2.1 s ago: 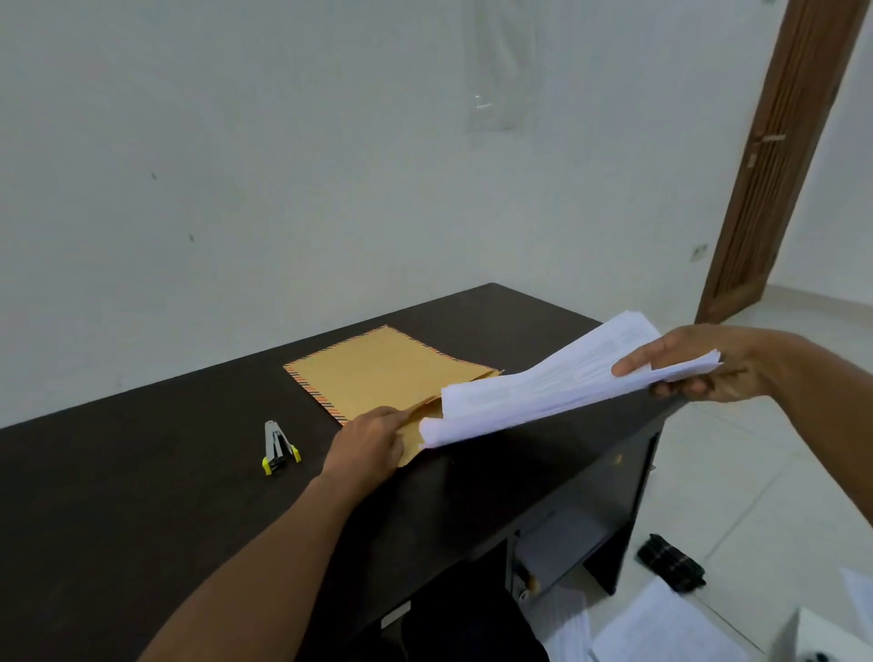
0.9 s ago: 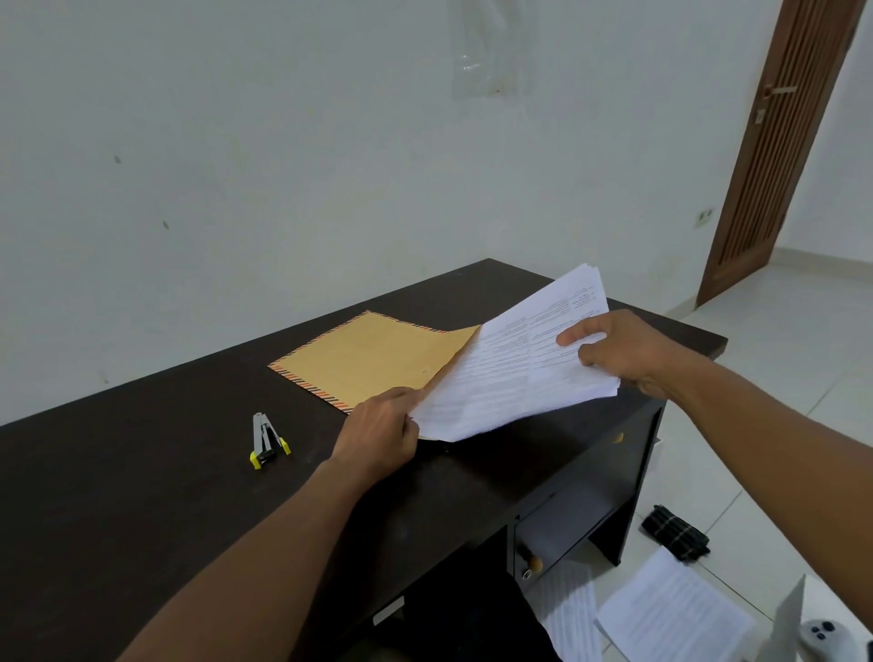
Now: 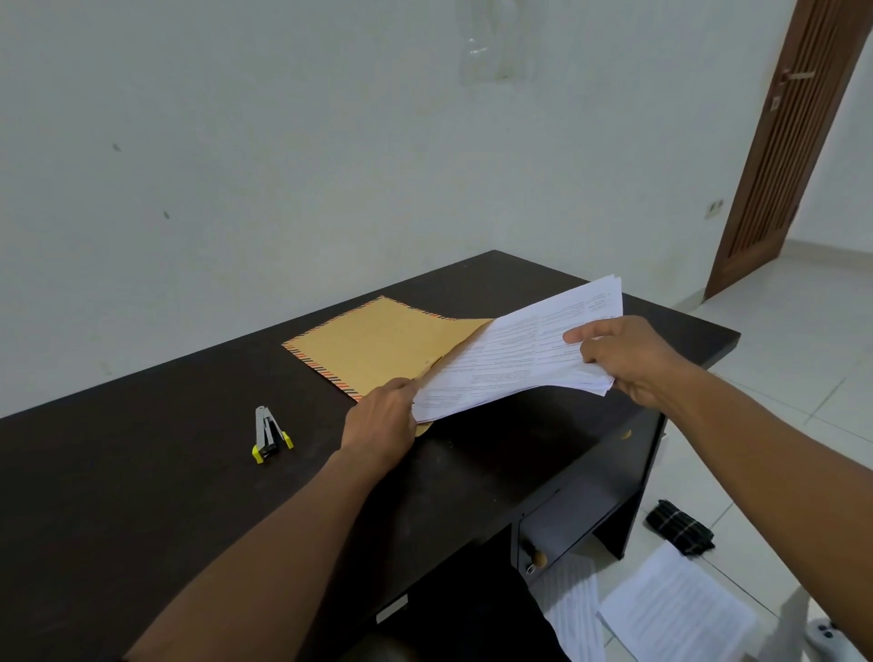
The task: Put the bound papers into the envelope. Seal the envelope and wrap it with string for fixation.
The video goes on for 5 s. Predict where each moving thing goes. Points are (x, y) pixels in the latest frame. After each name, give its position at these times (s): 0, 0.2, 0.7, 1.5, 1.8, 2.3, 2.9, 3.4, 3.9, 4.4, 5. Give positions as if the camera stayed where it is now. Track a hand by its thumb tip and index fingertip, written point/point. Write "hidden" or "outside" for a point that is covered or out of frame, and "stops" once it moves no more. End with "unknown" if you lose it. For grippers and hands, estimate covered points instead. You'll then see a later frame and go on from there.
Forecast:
stack of white printed papers: (511, 355) (510, 355) (497, 375) (447, 391) hidden hidden hidden hidden hidden hidden hidden
brown envelope with striped border: (385, 348) (387, 349) (398, 351) (407, 355) (404, 355) (397, 364) (461, 372) (471, 446) (427, 489) (421, 474) (421, 466)
left hand: (404, 409)/(419, 379) (412, 407)/(423, 376) (423, 413)/(446, 388) (411, 415)/(437, 385) (403, 418)/(428, 387) (422, 454)/(406, 429) (355, 417)/(329, 392) (368, 423)/(360, 396) (367, 406)/(371, 384) (369, 401)/(366, 392) (364, 400)/(359, 389)
right hand: (586, 354)/(567, 342) (584, 358)/(566, 344) (546, 376)/(533, 356) (480, 368)/(476, 363) (456, 376)/(460, 379) (473, 391)/(465, 392) (393, 455)/(417, 437) (412, 430)/(408, 408) (407, 409)/(420, 404) (366, 376)/(389, 377) (370, 361)/(370, 368)

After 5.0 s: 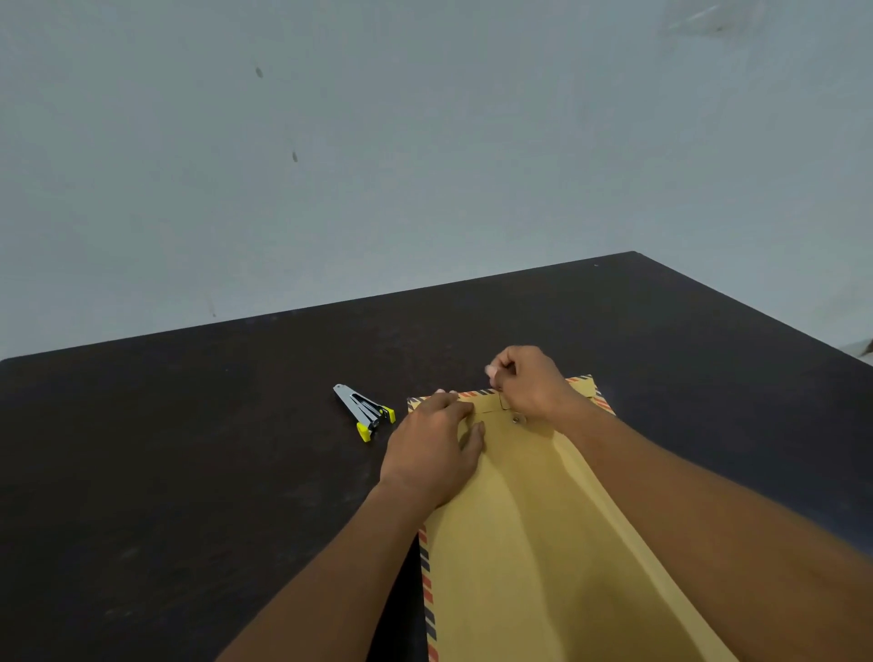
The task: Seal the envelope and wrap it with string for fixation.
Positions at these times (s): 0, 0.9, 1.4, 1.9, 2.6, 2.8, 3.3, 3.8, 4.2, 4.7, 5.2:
left hand: (479, 420)/(471, 401) (481, 418)/(484, 395) (486, 425)/(494, 398) (482, 427)/(494, 401) (474, 427)/(474, 419) (480, 427)/(483, 415) (479, 428)/(483, 410) (479, 428)/(487, 411) (480, 428)/(486, 414) (482, 427)/(487, 411) (477, 429)/(476, 417)
right hand: (490, 369)/(489, 379) (553, 398)/(534, 393) (560, 418)/(557, 428) (557, 430)/(539, 424) (483, 398)/(480, 401) (488, 398)/(489, 396) (516, 386)/(520, 389) (534, 401)/(533, 407) (516, 421)/(515, 425) (547, 424)/(532, 422) (493, 400)/(489, 407)

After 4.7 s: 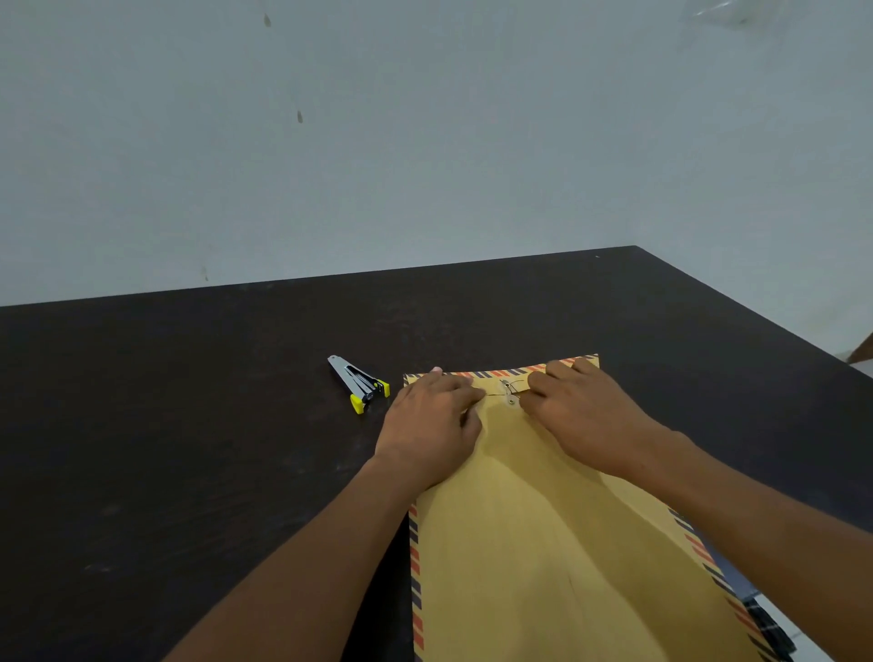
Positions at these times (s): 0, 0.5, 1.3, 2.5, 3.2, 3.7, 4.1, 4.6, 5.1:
right hand: (541, 406)/(526, 404) (489, 379)/(484, 386) (493, 365)/(492, 369) (511, 415)/(505, 420) (497, 382)/(495, 383) (499, 376)/(502, 376) (527, 384)/(534, 391) (492, 381)/(498, 392) (496, 379)/(496, 379)

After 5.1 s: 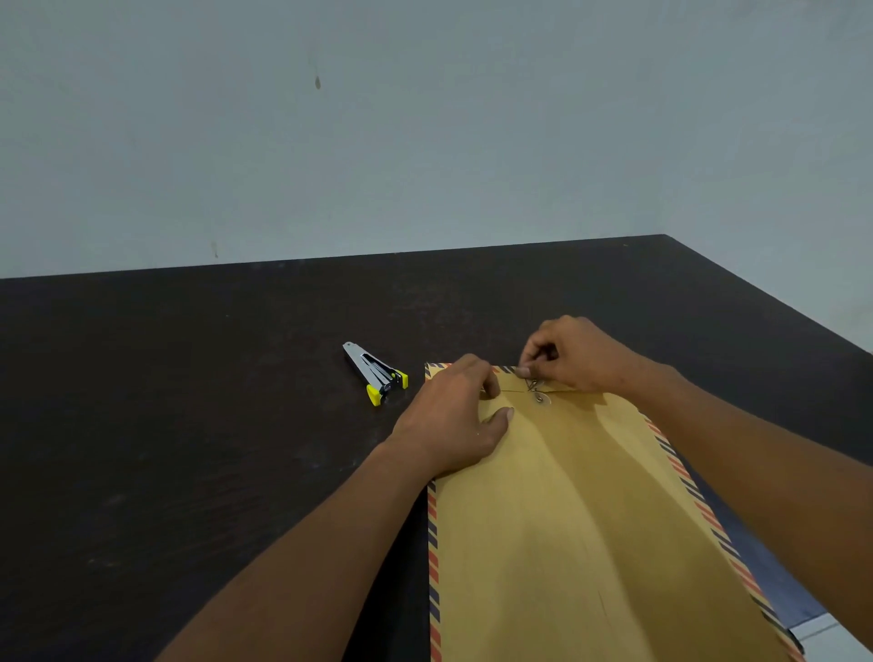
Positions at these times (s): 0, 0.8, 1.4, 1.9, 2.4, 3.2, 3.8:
left hand: (513, 408)/(498, 395) (513, 408)/(522, 391) (513, 407)/(526, 374) (513, 408)/(527, 378) (510, 408)/(527, 377) (516, 404)/(517, 375) (472, 385)/(478, 370)
right hand: (521, 373)/(521, 373) (523, 364)/(524, 367) (518, 372)/(520, 372) (521, 372)/(524, 373) (532, 370)/(536, 373) (574, 389)/(566, 392) (594, 408)/(607, 386)

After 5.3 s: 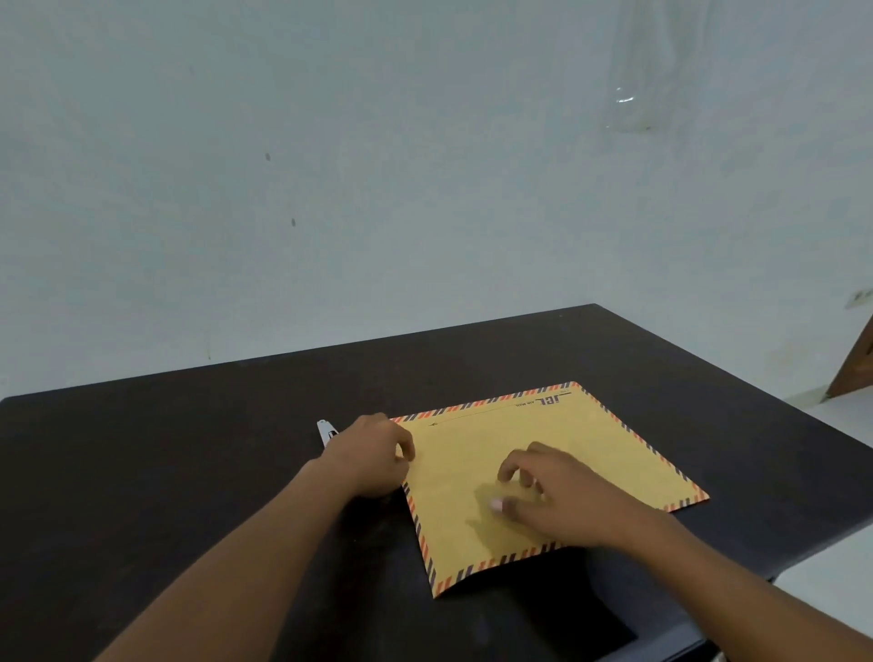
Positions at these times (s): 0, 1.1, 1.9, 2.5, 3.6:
brown envelope with striped border: (535, 467) (532, 421) (436, 371) (421, 357) (412, 354)
gray and yellow stapler: (327, 433) (327, 433) (327, 433) (327, 433) (266, 364)
left hand: (403, 459)/(413, 456) (444, 454)/(435, 441) (406, 415)/(394, 405) (359, 394)/(355, 374) (249, 401)/(245, 382)
right hand: (490, 504)/(497, 483) (527, 450)/(519, 434) (458, 409)/(461, 389) (420, 391)/(428, 378) (267, 382)/(286, 360)

